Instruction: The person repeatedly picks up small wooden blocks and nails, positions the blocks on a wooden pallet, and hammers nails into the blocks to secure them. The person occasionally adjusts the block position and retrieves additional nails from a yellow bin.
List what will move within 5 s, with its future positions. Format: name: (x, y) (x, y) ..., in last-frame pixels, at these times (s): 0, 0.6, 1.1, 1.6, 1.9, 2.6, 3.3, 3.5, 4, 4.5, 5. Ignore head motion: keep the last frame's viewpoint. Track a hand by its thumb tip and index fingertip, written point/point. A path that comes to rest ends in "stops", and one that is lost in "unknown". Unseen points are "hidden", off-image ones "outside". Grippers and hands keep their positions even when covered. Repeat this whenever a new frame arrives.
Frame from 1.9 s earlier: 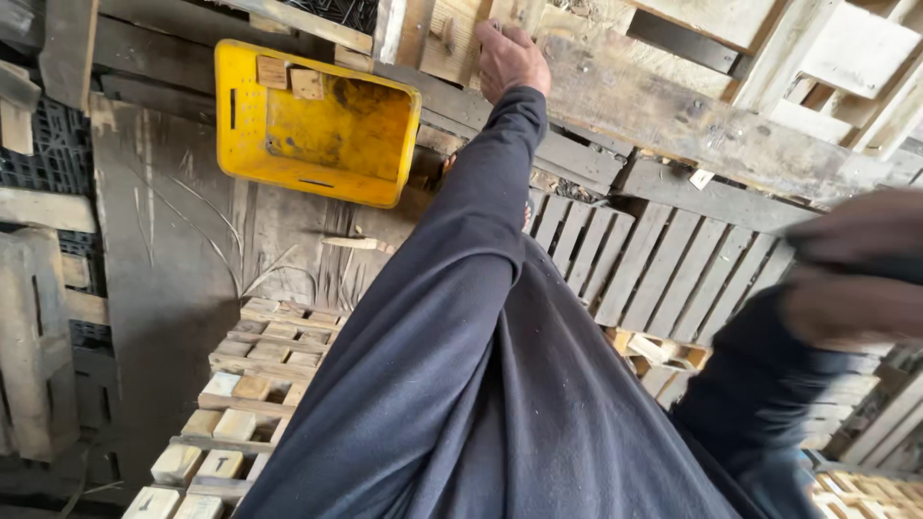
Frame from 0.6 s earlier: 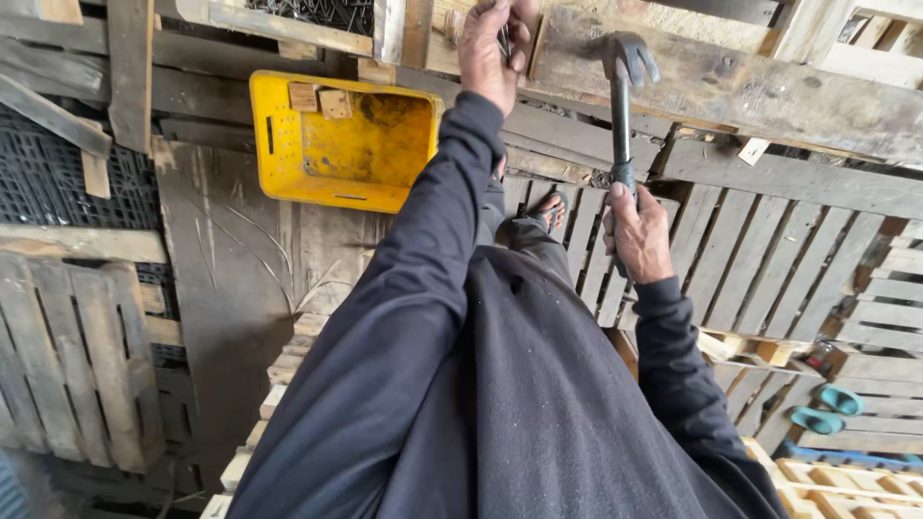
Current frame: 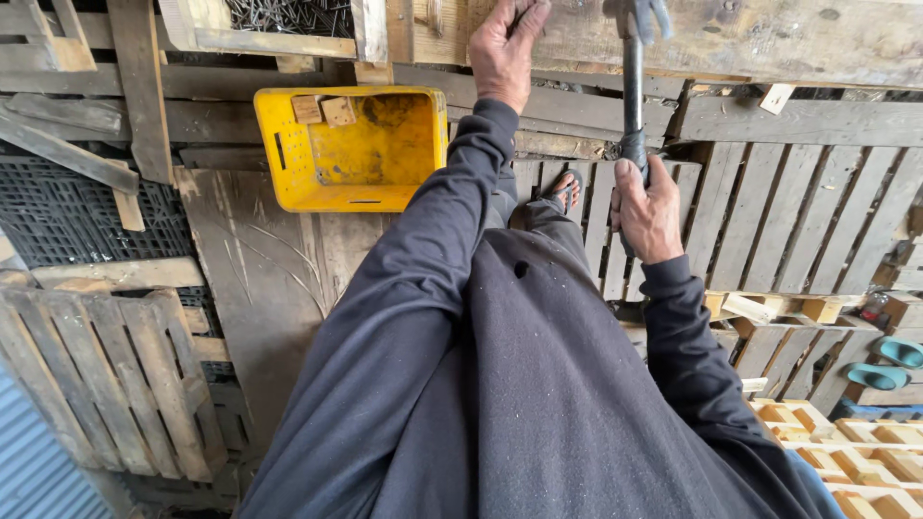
claw hammer with black handle: (633, 94) (656, 98) (698, 100) outside (759, 14) outside outside (666, 29) (602, 102) outside outside
weathered plank with attached blocks: (736, 36) (736, 36) (736, 36) (736, 36) (736, 36) (736, 36) (736, 36) (736, 36) (736, 36) (736, 36) outside
left hand: (542, 11)/outside (560, 29)/(562, 18) (531, 35)/outside (550, 55)/outside (550, 56)/outside (547, 60)/outside (549, 48)/outside (553, 52)/outside (533, 67)/outside (490, 42)/outside outside
right hand: (622, 167)/(623, 175) (624, 186)/(615, 187) (646, 187)/(638, 182) (788, 250)/(757, 195) (718, 144)/(700, 154) outside (778, 144)/(753, 140) (675, 127)/(665, 148) (600, 174)/(605, 176) (708, 45)/(712, 41) outside

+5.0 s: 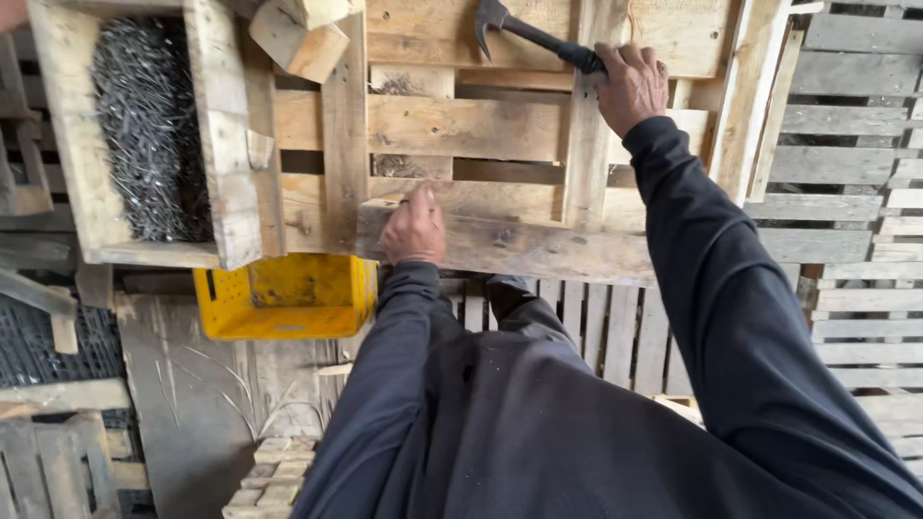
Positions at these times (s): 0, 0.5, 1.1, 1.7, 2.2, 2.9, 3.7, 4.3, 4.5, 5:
claw hammer with black handle: (541, 39) (562, 33) hidden hidden hidden hidden hidden hidden hidden hidden
weathered plank with attached blocks: (512, 248) (521, 212) (448, 229) (300, 430) (327, 477) (303, 476) (340, 422) (326, 423) stops
left hand: (433, 193)/(431, 183) (449, 170)/(437, 154) (377, 303)/(380, 288) (378, 444)/(398, 392) (417, 489)/(440, 447) (343, 491)/(364, 493) (369, 420)/(376, 441) (354, 438)/(362, 431) (329, 451)/(330, 447) (371, 463)/(374, 461)
right hand: (590, 81)/(598, 47) (570, 206)/(582, 204) (543, 246)/(552, 234) (285, 409)/(321, 398) (310, 454)/(351, 456) (332, 462)/(337, 450) (343, 432)/(347, 420) (337, 438)/(337, 433) (337, 437)/(340, 433) (380, 435)/(384, 427)

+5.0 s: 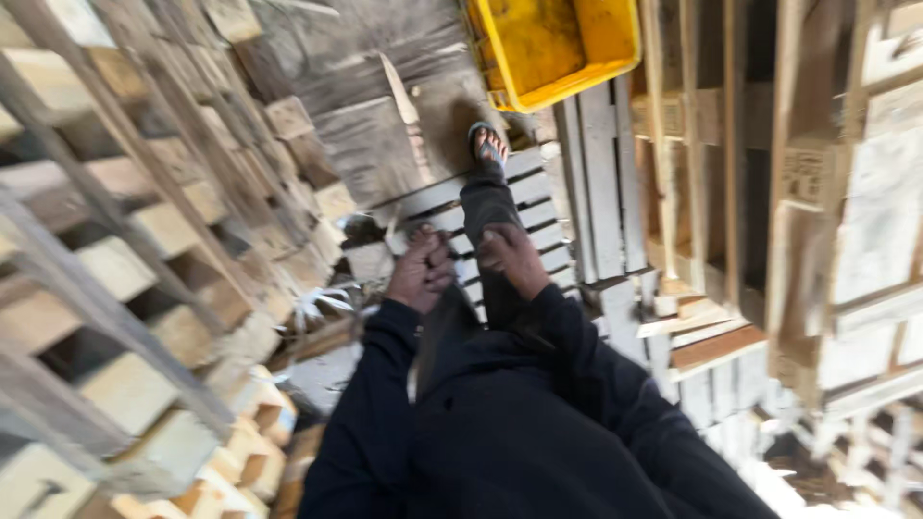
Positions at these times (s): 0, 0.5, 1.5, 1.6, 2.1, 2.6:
weathered plank with attached blocks: (286, 121) (314, 173) (305, 160) (303, 157) (289, 129) (289, 129)
handful of nails: hidden (432, 243) (446, 232) (446, 235) (459, 203) (691, 202)
left hand: (430, 237)/(436, 240) (361, 199)/(315, 216) (341, 188)/(313, 212) (339, 189)/(320, 214) (447, 192)/(452, 203) (690, 170)/(687, 191)
right hand: (486, 234)/(480, 230) (421, 244)/(418, 242) (433, 236)/(437, 236) (435, 239)/(437, 238) (463, 186)/(454, 182) (721, 198)/(723, 185)

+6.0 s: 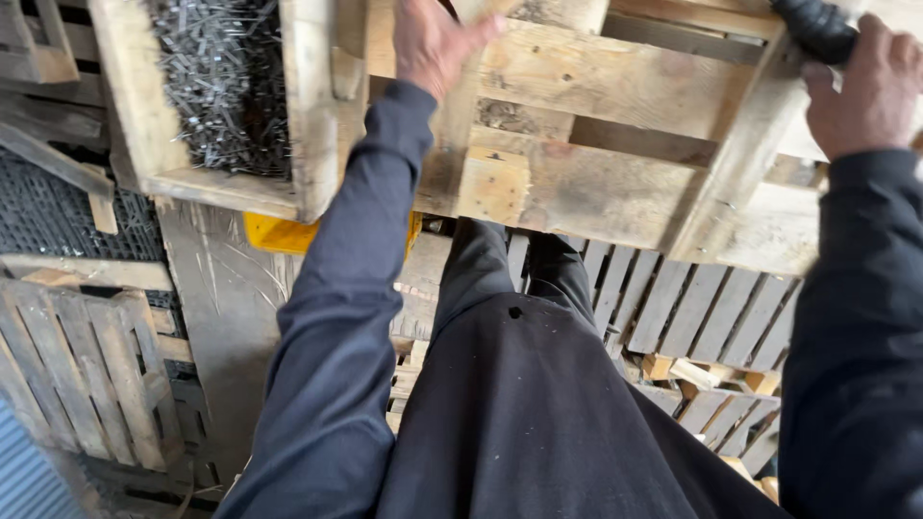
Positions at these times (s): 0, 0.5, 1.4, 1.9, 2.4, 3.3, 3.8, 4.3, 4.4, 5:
claw hammer with black handle: (810, 20) (754, 89) outside (662, 135) (653, 140) outside (609, 148) (758, 173) (778, 171) (751, 200)
pale wooden block with nail holes: hidden (623, 73) (570, 51) (569, 48) (574, 58) (578, 53) (568, 50) (601, 125) (608, 138) (641, 212)
right hand: (817, 83)/(867, 31) (728, 191)/(733, 170) (815, 304)/(779, 249) (654, 204)/(637, 225) (644, 199)/(643, 206) (755, 360)/(739, 271) (599, 213)/(599, 220) (736, 231)/(750, 234) (757, 211)/(783, 212) (743, 218)/(796, 186)

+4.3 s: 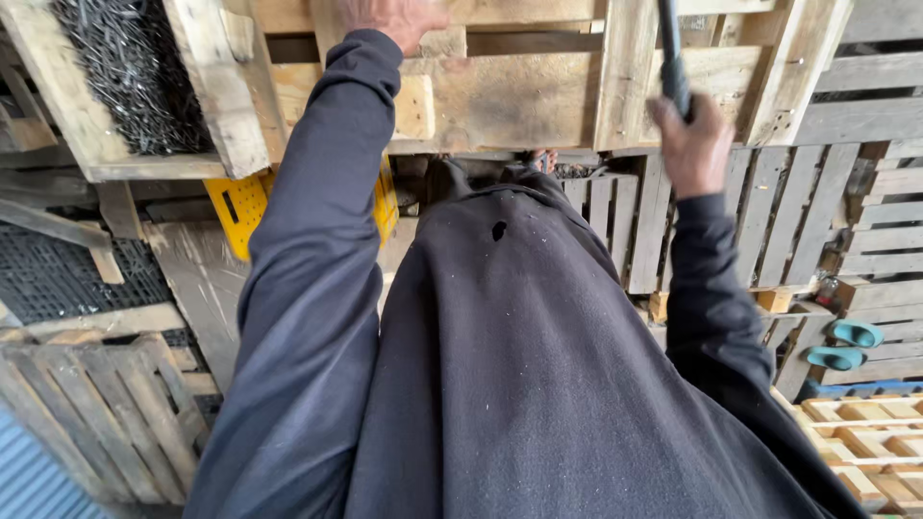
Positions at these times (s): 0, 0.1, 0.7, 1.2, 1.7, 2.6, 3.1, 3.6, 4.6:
claw hammer with black handle: (671, 43) (694, 40) (677, 77) (692, 38) (692, 38) (692, 38) (692, 38) (692, 38) (580, 4)
pale wooden block with nail holes: (498, 27) (508, 39) (563, 107) (563, 131) (575, 133) hidden hidden (576, 136) (576, 136)
wooden block with dark mark: hidden hidden hidden hidden hidden hidden outside (694, 181) (692, 140)
right hand: (654, 98)/(673, 100) (674, 77)/(702, 73) (666, 91)/(704, 41) (574, 162)/(594, 93) (587, 169)/(601, 99) outside outside (703, 217)/(736, 186) (661, 165)/(742, 142)

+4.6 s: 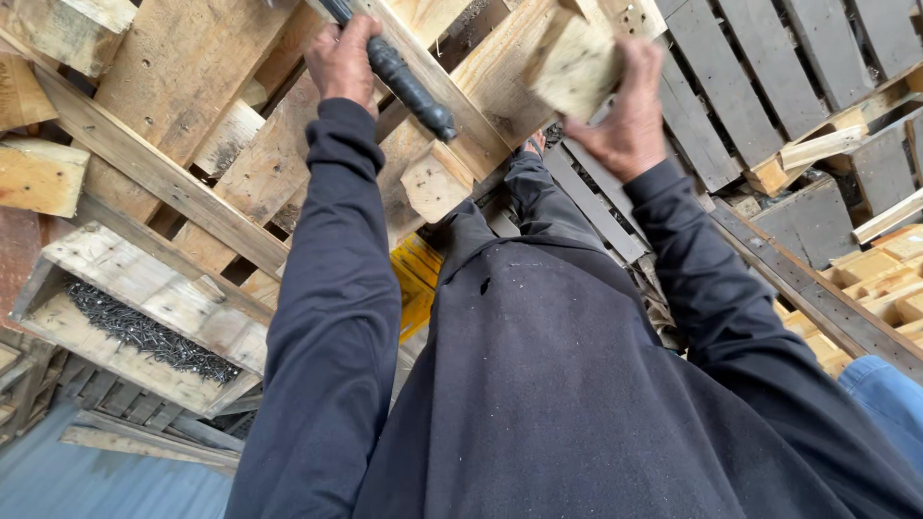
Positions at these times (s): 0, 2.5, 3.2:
claw hammer with black handle: (378, 55) outside outside
wooden block with dark mark: (574, 68) (580, 20) hidden
pale wooden plank: hidden outside (446, 166)
left hand: (371, 23)/(368, 41) (472, 89)/(458, 70) (426, 241)/(343, 201)
right hand: (566, 110)/(617, 37) outside (513, 168)/(452, 118)

